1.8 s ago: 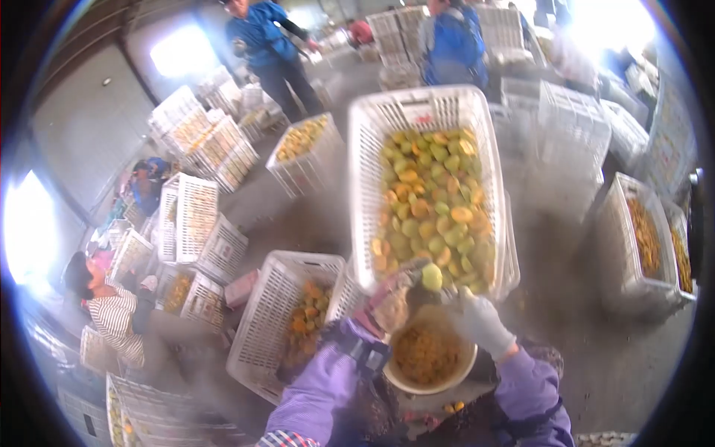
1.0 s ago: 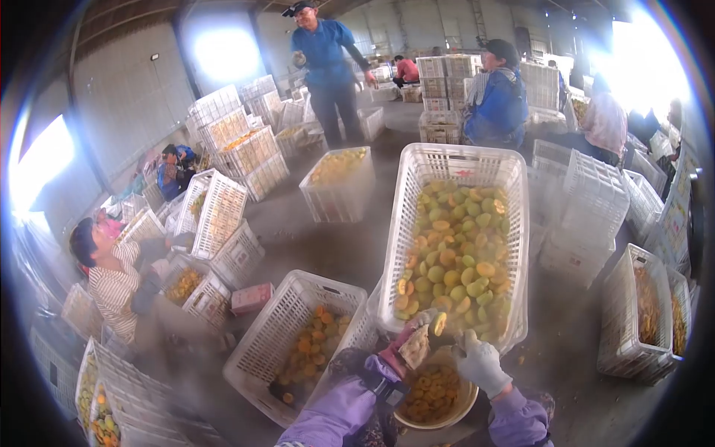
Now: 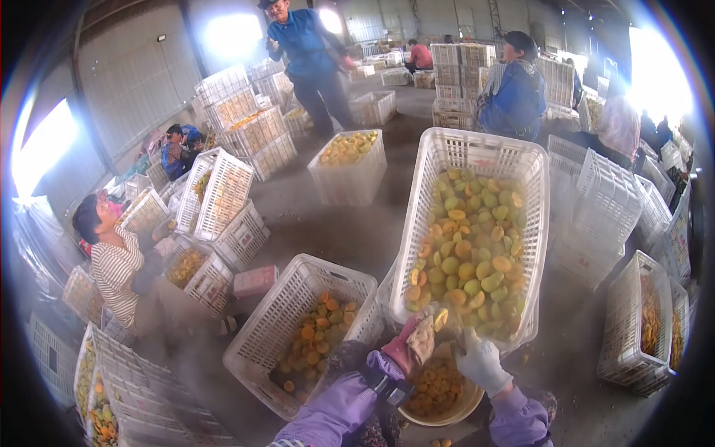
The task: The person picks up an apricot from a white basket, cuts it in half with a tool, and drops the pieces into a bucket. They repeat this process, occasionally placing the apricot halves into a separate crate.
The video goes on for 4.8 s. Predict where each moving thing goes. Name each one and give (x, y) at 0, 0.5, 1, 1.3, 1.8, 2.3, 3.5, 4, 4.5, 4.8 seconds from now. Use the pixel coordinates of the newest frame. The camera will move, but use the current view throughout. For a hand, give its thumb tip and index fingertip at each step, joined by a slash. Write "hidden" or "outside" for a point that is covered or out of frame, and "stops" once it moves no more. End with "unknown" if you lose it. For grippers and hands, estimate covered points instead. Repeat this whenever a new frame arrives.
metal loop pitting tool: (458, 335) (460, 335) (460, 331) (459, 330) (452, 324) (459, 321) (446, 344) (449, 349) (459, 366) (477, 353)
green-yellow apricot half: (440, 320) (443, 320) (439, 314) (438, 311) (439, 307) (443, 315) (446, 329) (451, 333) (363, 302) hidden
left hand: (445, 323)/(451, 312) (446, 322)/(452, 310) (443, 322)/(447, 308) (442, 319)/(445, 306) (442, 321)/(446, 306) (419, 316)/(432, 313) (443, 302)/(453, 321) (448, 305)/(459, 324) (364, 286)/(370, 287) (431, 294)/(428, 282)
right hand: (455, 346)/(463, 338) (454, 349)/(464, 338) (456, 348)/(464, 333) (459, 344)/(466, 332) (457, 339)/(462, 328) (456, 341)/(465, 333) (443, 363)/(446, 366) (443, 373)/(438, 374) (465, 380)/(471, 376) (477, 366)/(483, 359)

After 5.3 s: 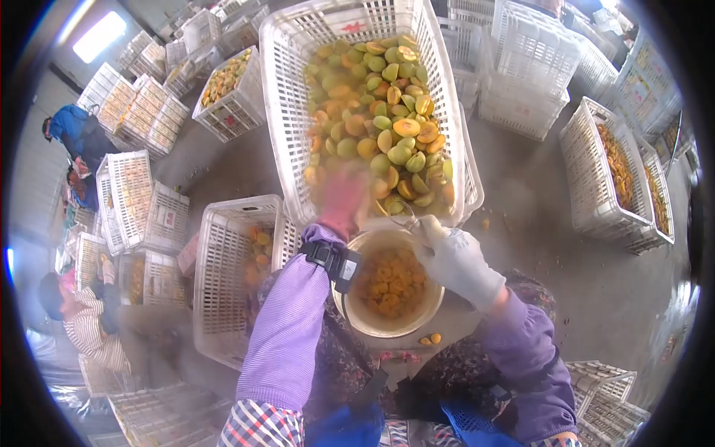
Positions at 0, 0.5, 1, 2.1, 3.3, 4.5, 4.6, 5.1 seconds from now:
metal loop pitting tool: (410, 222) (418, 212) (385, 215) (371, 217) (375, 223) (383, 257) (392, 262) (395, 251)
orange apricot half: hidden hidden (363, 210) (351, 207) (365, 202) (318, 213) (280, 218) hidden
left hand: (365, 178)/(362, 169) (377, 184)/(375, 173) (369, 218)/(371, 198) (336, 194)/(355, 196) (348, 187)/(366, 190) (305, 184)/(319, 188) (253, 196)/(270, 194) (340, 178)/(326, 165)
right hand: (421, 242)/(426, 228) (424, 233)/(431, 222) (398, 239)/(402, 222) (378, 247)/(383, 235) (375, 249)/(372, 247) (395, 275)/(396, 262) (407, 276)/(407, 263) (409, 263)/(414, 255)

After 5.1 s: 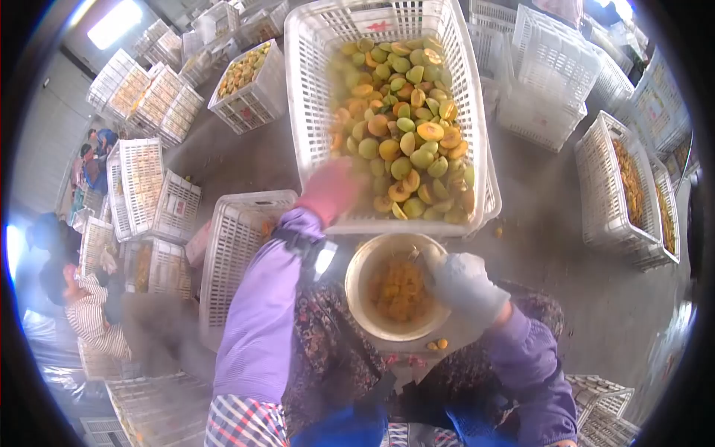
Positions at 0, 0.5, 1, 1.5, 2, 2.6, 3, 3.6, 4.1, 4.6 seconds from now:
metal loop pitting tool: (416, 256) (422, 239) (426, 229) (405, 218) (395, 236) (384, 247) (388, 248) (413, 271) hidden hidden
yellow-orange apricot half: hidden hidden (366, 179) (388, 211) (386, 218) (375, 230) (381, 217) hidden hidden hidden
left hand: (362, 178)/(348, 164) (373, 177)/(357, 159) (381, 179)/(383, 167) (402, 234)/(405, 211) (380, 197)/(398, 206) (373, 209)/(389, 213) (368, 194)/(379, 191) (278, 244)/(266, 231) (284, 275)/(261, 259) (283, 269)/(263, 253)
right hand: (429, 268)/(435, 261) (433, 258)/(437, 245) (435, 245)/(442, 236) (415, 241)/(420, 225) (398, 260)/(402, 247) (385, 275)/(387, 275) (389, 281)/(391, 275) (425, 277)/(432, 272) (397, 272)/(390, 259) (394, 263)/(392, 252)

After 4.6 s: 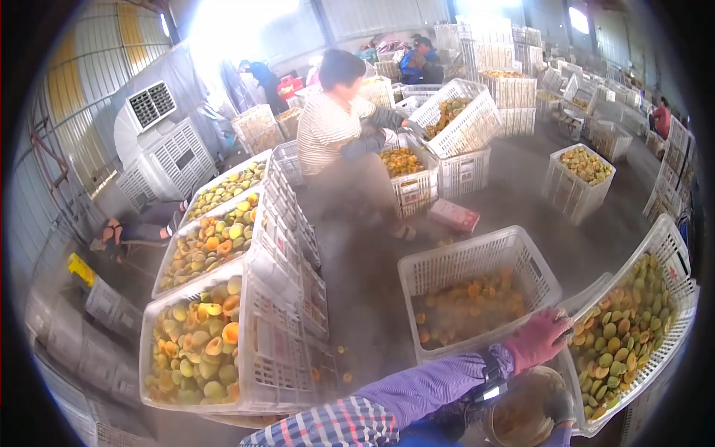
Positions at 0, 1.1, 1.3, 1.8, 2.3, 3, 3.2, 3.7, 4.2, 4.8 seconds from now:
left hand: (564, 339)/(568, 320) (566, 336)/(569, 319) (543, 293)/(540, 271) (242, 256)/(223, 232) (279, 260)/(250, 230) (367, 266)/(354, 239) (381, 270)/(372, 245) (417, 284)/(415, 263) (598, 341)/(604, 325) (592, 323)/(593, 320)
right hand: (550, 396)/(554, 389) (552, 397)/(554, 392) (557, 397)/(561, 394) (556, 405)/(562, 402) (561, 405)/(567, 402) (563, 403)/(568, 402) (561, 404)/(567, 401) (556, 409)/(561, 402) (578, 420)/(585, 419) (581, 424)/(586, 423)

